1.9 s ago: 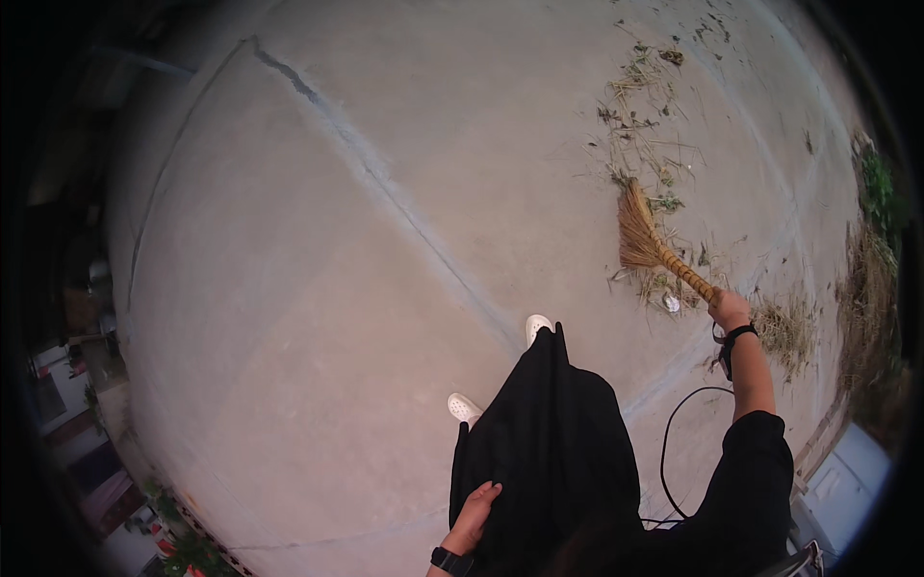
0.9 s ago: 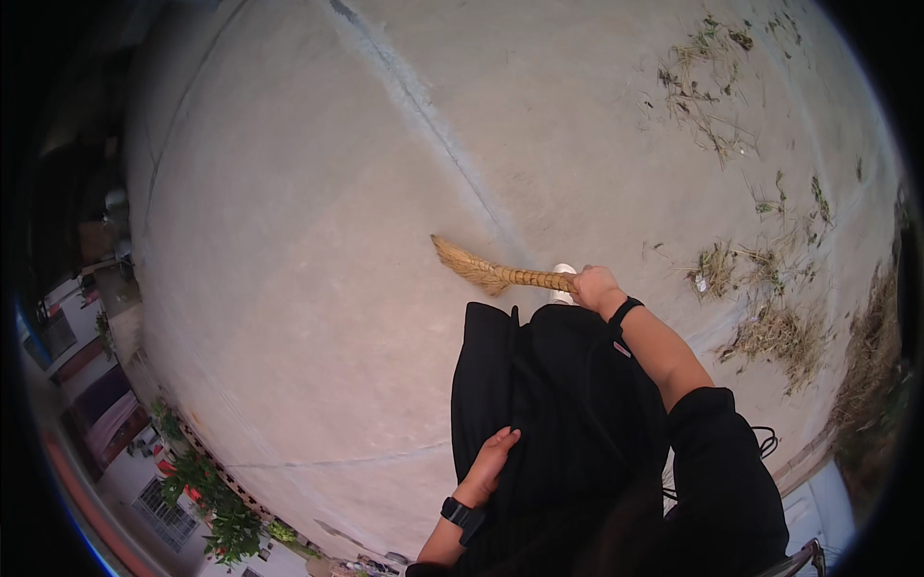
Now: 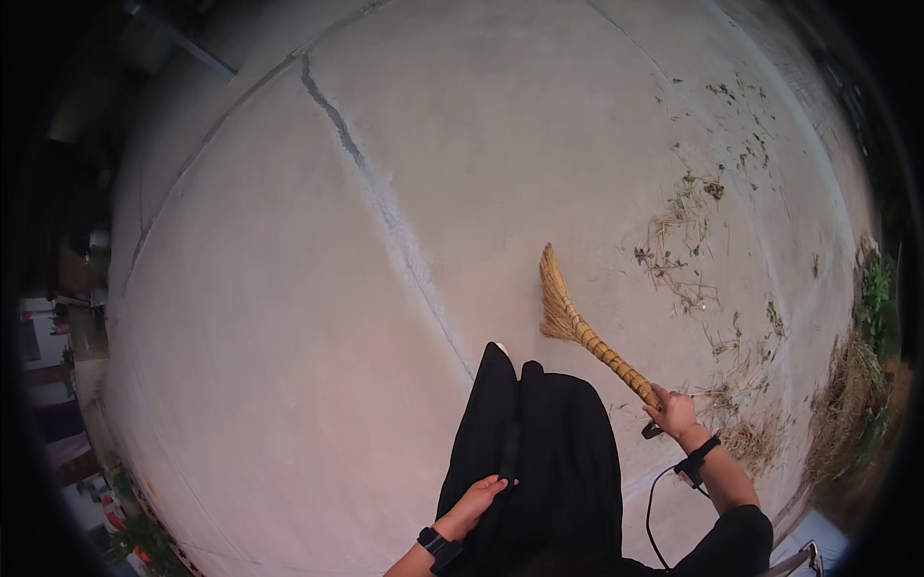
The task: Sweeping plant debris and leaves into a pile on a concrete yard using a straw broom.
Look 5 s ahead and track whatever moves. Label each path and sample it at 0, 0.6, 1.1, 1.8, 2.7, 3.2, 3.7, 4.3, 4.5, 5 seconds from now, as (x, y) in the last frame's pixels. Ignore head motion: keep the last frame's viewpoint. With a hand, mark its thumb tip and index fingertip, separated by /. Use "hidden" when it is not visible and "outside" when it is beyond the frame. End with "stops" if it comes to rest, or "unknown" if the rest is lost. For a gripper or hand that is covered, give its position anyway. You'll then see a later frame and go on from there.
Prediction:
straw broom: (583, 333) (562, 270) (755, 302) (497, 174) (743, 213) (660, 139) (764, 218) (708, 118) (666, 78) (737, 139)
plant debris and leaves: (681, 238) (681, 238) (681, 238) (681, 238) (723, 168) (750, 165) (746, 203) (775, 272) stops
left hand: (505, 478)/(517, 480) (522, 438)/(526, 439) (596, 391)/(603, 394) (586, 277)/(594, 284) (671, 190)/(650, 207) (710, 195)/(706, 211) (715, 175)/(711, 188) (713, 106)/(712, 118) (711, 100)/(712, 111) (735, 116)/(741, 125)
right hand: (645, 406)/(654, 381) (629, 314)/(629, 304) (760, 334)/(765, 336) (541, 207)/(543, 208) (760, 244)/(765, 251) (701, 190)/(697, 184) (784, 251)/(784, 252) (762, 180)/(766, 187) (713, 133)/(714, 134) (765, 172)/(760, 171)

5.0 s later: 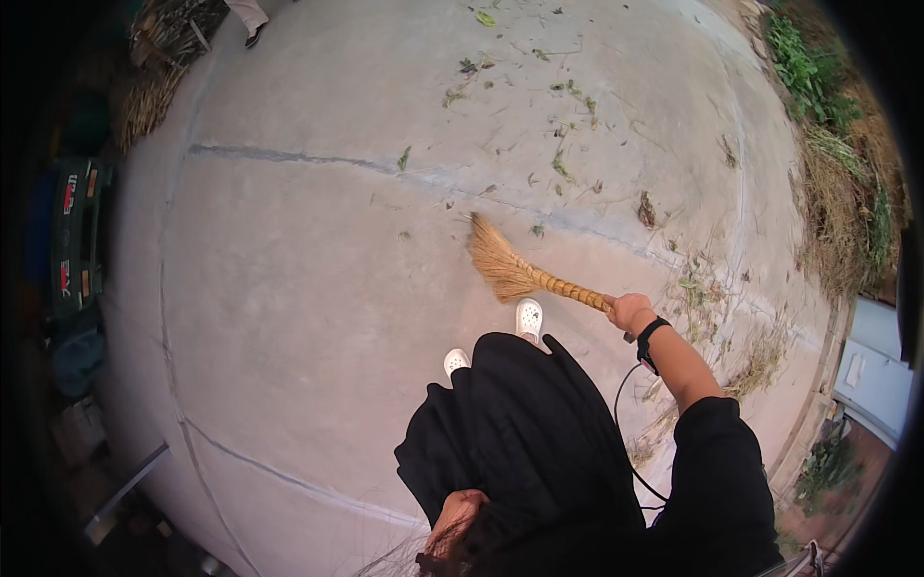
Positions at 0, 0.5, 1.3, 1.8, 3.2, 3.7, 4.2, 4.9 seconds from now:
straw broom: (531, 276) (651, 228) (414, 199) (627, 169) (542, 257) (658, 206) (406, 129) (599, 62)
plant debris and leaves: (681, 260) (681, 260) (681, 260) (681, 260) (681, 260) (698, 271) stops
left hand: (477, 497)/(489, 503) (512, 460)/(523, 464) (423, 399)/(435, 408) (410, 370)/(422, 385) (399, 328)/(404, 345) (385, 305)/(395, 321) (413, 265)/(427, 275) (485, 200)/(487, 207)
right hand: (596, 314)/(591, 300) (692, 279)/(697, 265) (486, 226)/(483, 212) (653, 217)/(662, 214) (627, 333)/(629, 310) (669, 260)/(675, 254) (493, 157)/(495, 149) (647, 95)/(650, 97)

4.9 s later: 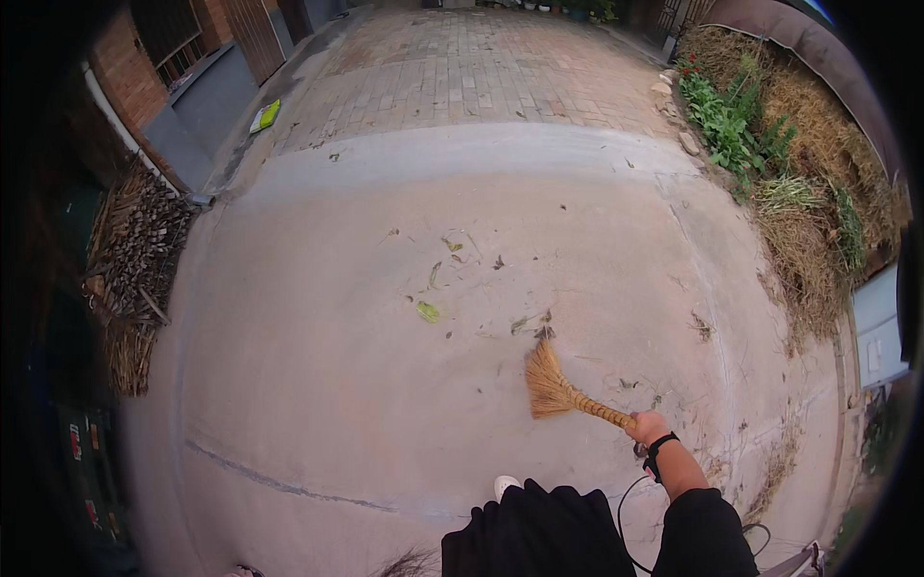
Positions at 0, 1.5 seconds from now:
straw broom: (569, 397) (654, 533)
left hand: outside (577, 493)/(569, 498)
right hand: (621, 434)/(625, 423) (643, 507)/(647, 504)

